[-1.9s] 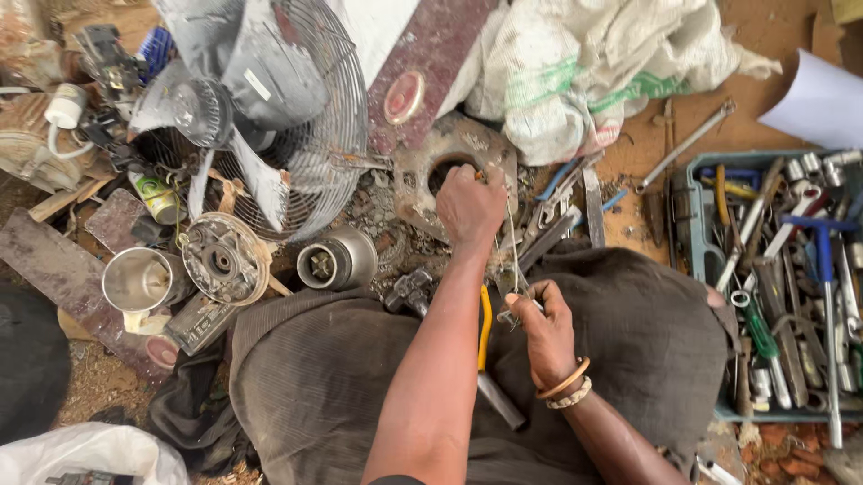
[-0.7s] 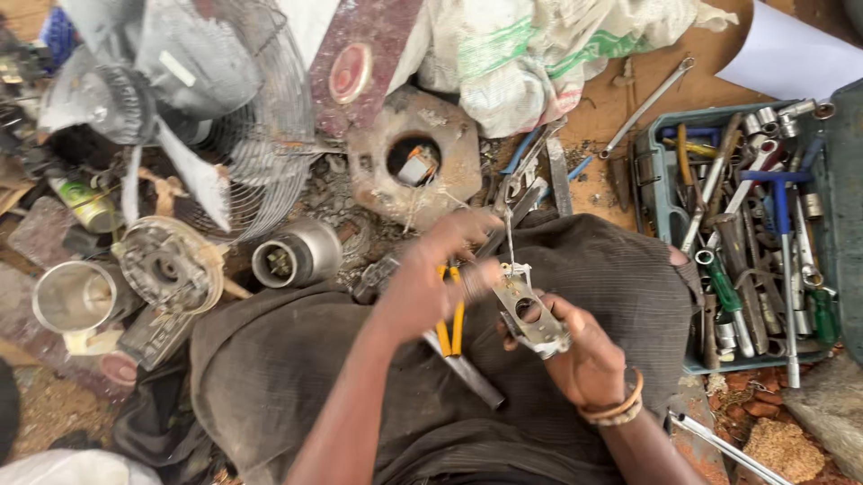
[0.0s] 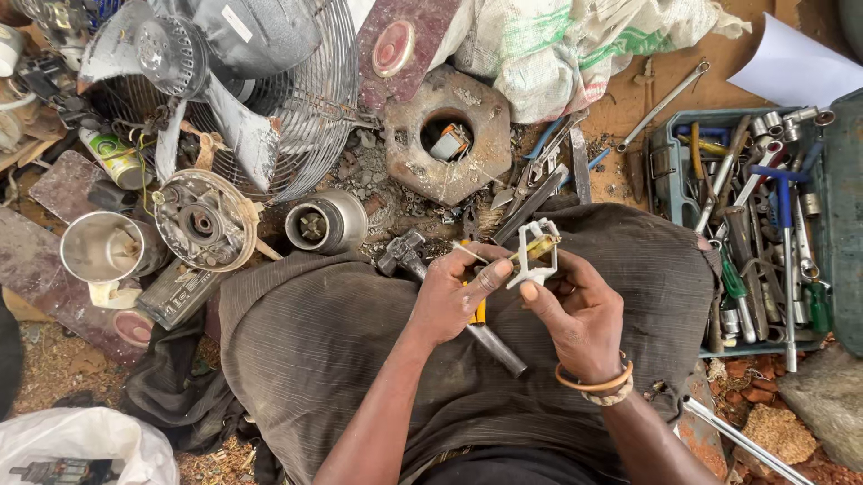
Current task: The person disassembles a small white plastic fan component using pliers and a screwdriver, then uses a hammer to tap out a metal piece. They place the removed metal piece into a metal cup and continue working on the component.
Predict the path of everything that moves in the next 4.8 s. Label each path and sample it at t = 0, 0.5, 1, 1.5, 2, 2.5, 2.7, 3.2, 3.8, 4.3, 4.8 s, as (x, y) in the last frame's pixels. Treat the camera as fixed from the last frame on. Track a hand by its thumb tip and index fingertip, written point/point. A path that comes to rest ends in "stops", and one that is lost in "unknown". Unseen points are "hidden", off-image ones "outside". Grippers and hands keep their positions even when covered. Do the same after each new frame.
grey-white motor bracket: (534, 256) (464, 263) (396, 223) (395, 236) (394, 232) (388, 242) (398, 244) (425, 244) (440, 250) (439, 242) (439, 241)
yellow brush holder plate: (538, 248) (464, 256) (385, 214) (381, 223) (378, 223) (377, 226) (386, 228) (416, 234) (430, 238) (440, 247) (440, 245)
green-handled screwdriver: (725, 265) (725, 265) (725, 265) (725, 265) (725, 265) (725, 265) (725, 265) (728, 274) (733, 344) (494, 305) (497, 299)
long thin bolt: (471, 252) (497, 223) (519, 199) hidden hidden hidden hidden hidden hidden hidden hidden
left hand: (507, 266)/(506, 262) (449, 252)/(478, 250) (362, 224)/(392, 195) (354, 214)/(388, 207) (356, 215)/(383, 205) (349, 209)/(387, 209) (355, 208)/(401, 209) (377, 210)/(433, 213) (414, 214)/(449, 214) (470, 260)/(460, 219) (468, 258)/(461, 220)
right hand: (530, 289)/(540, 254) (461, 299)/(476, 258) (537, 213)/(542, 205) (457, 286)/(469, 249) (829, 259)/(835, 253) (708, 295)/(736, 284) (722, 314)/(756, 291) (719, 302)/(737, 304) (754, 357)/(741, 340) (539, 319)/(541, 287) (550, 330)/(549, 306)

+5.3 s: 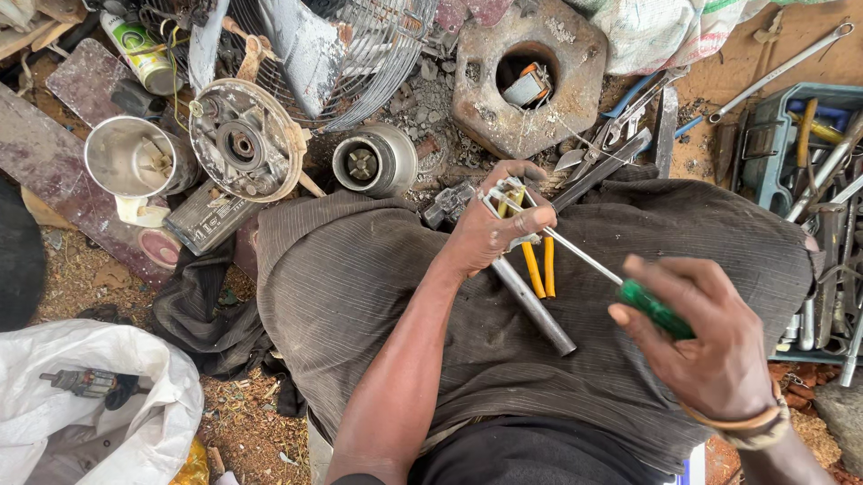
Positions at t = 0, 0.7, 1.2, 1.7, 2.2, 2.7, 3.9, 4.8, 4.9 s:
grey-white motor bracket: (508, 202) (503, 205) (507, 198) (498, 187) (494, 181) (494, 181) (498, 177) (515, 186) (515, 187)
yellow brush holder plate: (511, 203) (506, 210) (510, 200) (496, 180) (496, 179) (497, 181) (500, 180) (524, 193) (526, 192)
green-handled screwdriver: (627, 288) (601, 260) (628, 243) (623, 213) (622, 225) (621, 225) (632, 200) (628, 153) (622, 156)
left hand: (547, 216)/(540, 177) (544, 214)/(526, 195) (547, 201)/(533, 186) (529, 176)/(522, 163) (532, 184)/(520, 152) (529, 181)/(520, 155) (535, 183)/(522, 157) (550, 188)/(539, 160) (551, 188)/(540, 158)
right hand: (623, 310)/(635, 266) (623, 289)/(611, 256) (643, 261)/(640, 237) (688, 219)/(695, 210) (687, 244)/(712, 224) (697, 240)/(706, 223) (711, 196)/(720, 181) (587, 159)/(628, 115) (587, 165)/(630, 109)

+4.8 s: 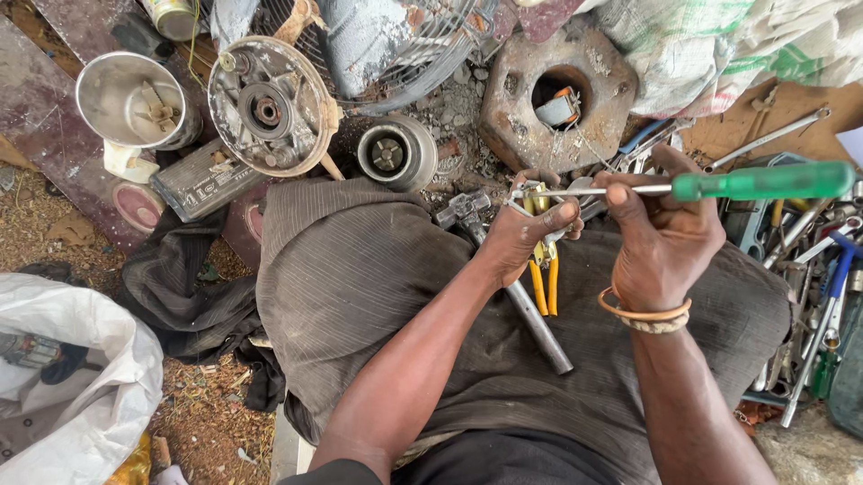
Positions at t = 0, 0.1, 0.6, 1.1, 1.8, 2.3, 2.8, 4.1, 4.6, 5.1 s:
grey-white motor bracket: (531, 203) (532, 204) (536, 205) (559, 247) (562, 251) (563, 251) (565, 246) (541, 213) (560, 220) (563, 231)
yellow brush holder plate: (539, 212) (541, 210) (545, 211) (541, 255) (544, 258) (544, 262) (550, 255) (534, 202) (555, 216) (571, 227)
green-handled screwdriver: (681, 189) (685, 191) (709, 195) (559, 221) (570, 225) (581, 218) (599, 218) (588, 228) (625, 222) (630, 216)
left hand: (570, 210)/(556, 182) (571, 211)/(556, 180) (577, 222)/(565, 183) (534, 179)/(575, 202) (547, 185)/(572, 195) (549, 194)/(581, 217) (551, 196)/(575, 215) (500, 174)/(535, 179) (529, 207)/(548, 174) (554, 269)/(570, 222)
right hand: (616, 188)/(659, 154) (621, 194)/(666, 148) (660, 189)/(670, 159) (576, 226)/(564, 195) (573, 239)/(576, 209) (568, 231)/(578, 210) (584, 228)/(593, 223) (548, 251)/(573, 230) (584, 241)/(623, 207) (601, 231)/(623, 205)

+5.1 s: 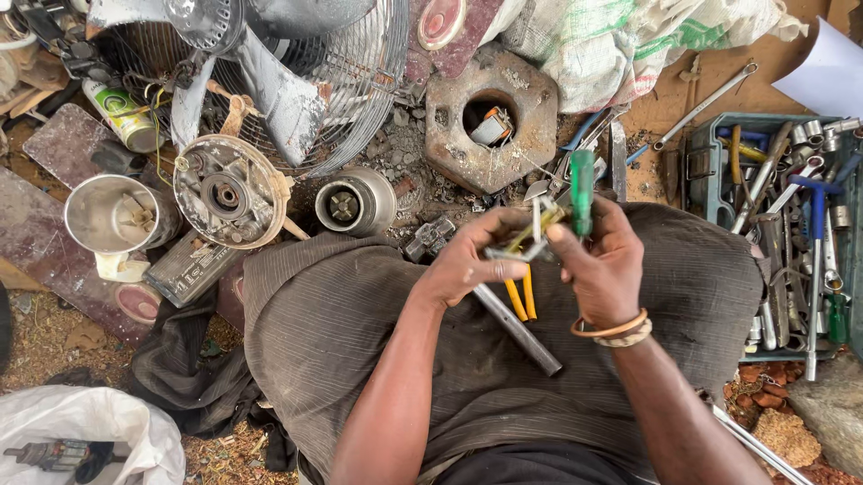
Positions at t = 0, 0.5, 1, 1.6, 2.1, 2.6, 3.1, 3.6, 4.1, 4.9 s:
grey-white motor bracket: (523, 237) (506, 254) (471, 218) (462, 222) (466, 224) (463, 229) (470, 229) (475, 229) (493, 231) (495, 232)
yellow brush holder plate: (530, 232) (506, 234) (478, 223) (473, 228) (475, 228) (467, 234) (473, 239) (482, 240) (498, 240) (501, 244)
green-handled screwdriver: (581, 209) (570, 194) (592, 235) (584, 251) (586, 246) (583, 244) (581, 233) (575, 207) (620, 214) (606, 212)
left hand: (521, 274)/(530, 227) (490, 209)/(504, 194) (450, 186)/(491, 190) (449, 192)/(473, 193) (455, 192)/(476, 193) (454, 199)/(474, 204) (460, 198)/(478, 201) (462, 193)/(485, 201) (481, 194)/(503, 203) (481, 197)/(502, 205)
right hand: (557, 229)/(574, 199) (565, 219)/(565, 208) (647, 240)/(656, 231) (638, 272)/(637, 253) (632, 265)/(636, 250) (620, 260)/(632, 246) (610, 249)/(631, 235) (606, 198)/(648, 167) (567, 211)/(596, 198) (544, 211)/(584, 187)

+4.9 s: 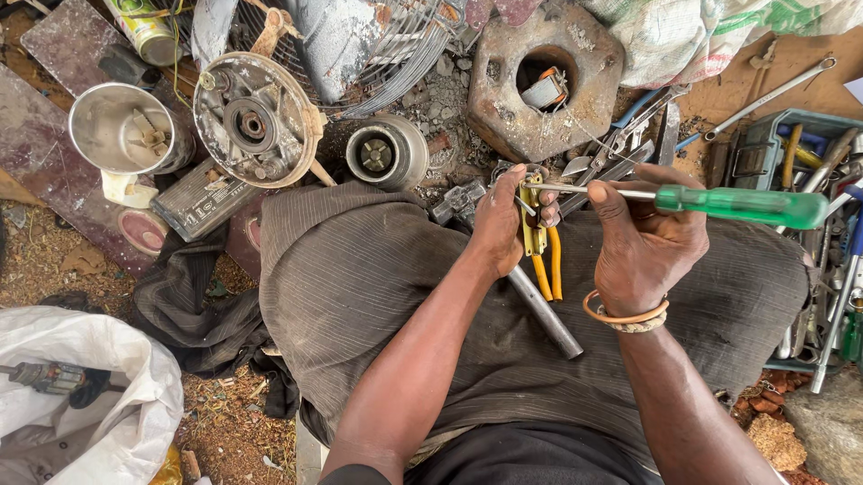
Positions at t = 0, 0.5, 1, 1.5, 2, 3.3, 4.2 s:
grey-white motor bracket: (529, 205) (530, 205) (529, 207) (534, 208) (538, 227) (549, 197) (529, 179)
yellow brush holder plate: (533, 218) (532, 219) (532, 220) (534, 221) hidden (553, 189) (632, 158)
green-handled screwdriver: (665, 198) (667, 186) (668, 166) (671, 174) (551, 206) (608, 183) (674, 181)
left hand: (519, 166)/(540, 177) (521, 167)/(541, 181) (527, 168)/(547, 183) (530, 169)/(549, 184) (531, 187)/(545, 196) (532, 147)/(551, 147) (515, 160)/(526, 155)
right hand: (596, 188)/(645, 168) (595, 175)/(641, 150) (602, 175)/(650, 138) (620, 178)/(637, 152) (552, 214)/(555, 191) (572, 204)/(585, 189) (627, 191)/(661, 165)

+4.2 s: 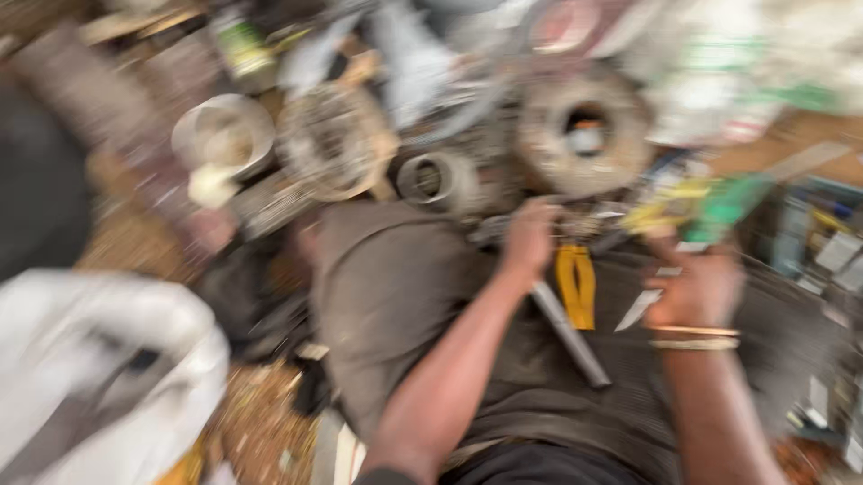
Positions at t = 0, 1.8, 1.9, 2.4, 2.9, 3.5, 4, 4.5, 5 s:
grey-white motor bracket: (564, 220) (551, 218) (551, 218) (536, 218) (493, 190) (532, 224) (528, 221) (523, 217) (527, 205)
green-handled screwdriver: (704, 232) (723, 251) (736, 254) (703, 263) (685, 212) (670, 217) (764, 222) (704, 212) (667, 235)
small motor stator with orange coil: (584, 137) (584, 137) (584, 137) (584, 137) (584, 137) (576, 138) (660, 145) (696, 176) (696, 176)
left hand: (552, 201)/(562, 197) (288, 225)/(275, 201) (443, 214)/(436, 202) (542, 231)/(521, 237) (477, 197)/(479, 188) (579, 162)/(561, 145) (659, 157)/(659, 126) (512, 228)/(495, 195) (505, 203)/(498, 183)
right hand: (658, 237)/(692, 216) (729, 249)/(704, 248) (741, 251)/(714, 249) (731, 252)/(689, 251) (667, 220)/(679, 216) (655, 219)/(665, 212) (733, 213)/(744, 208) (696, 233)/(695, 206) (581, 269)/(601, 256)

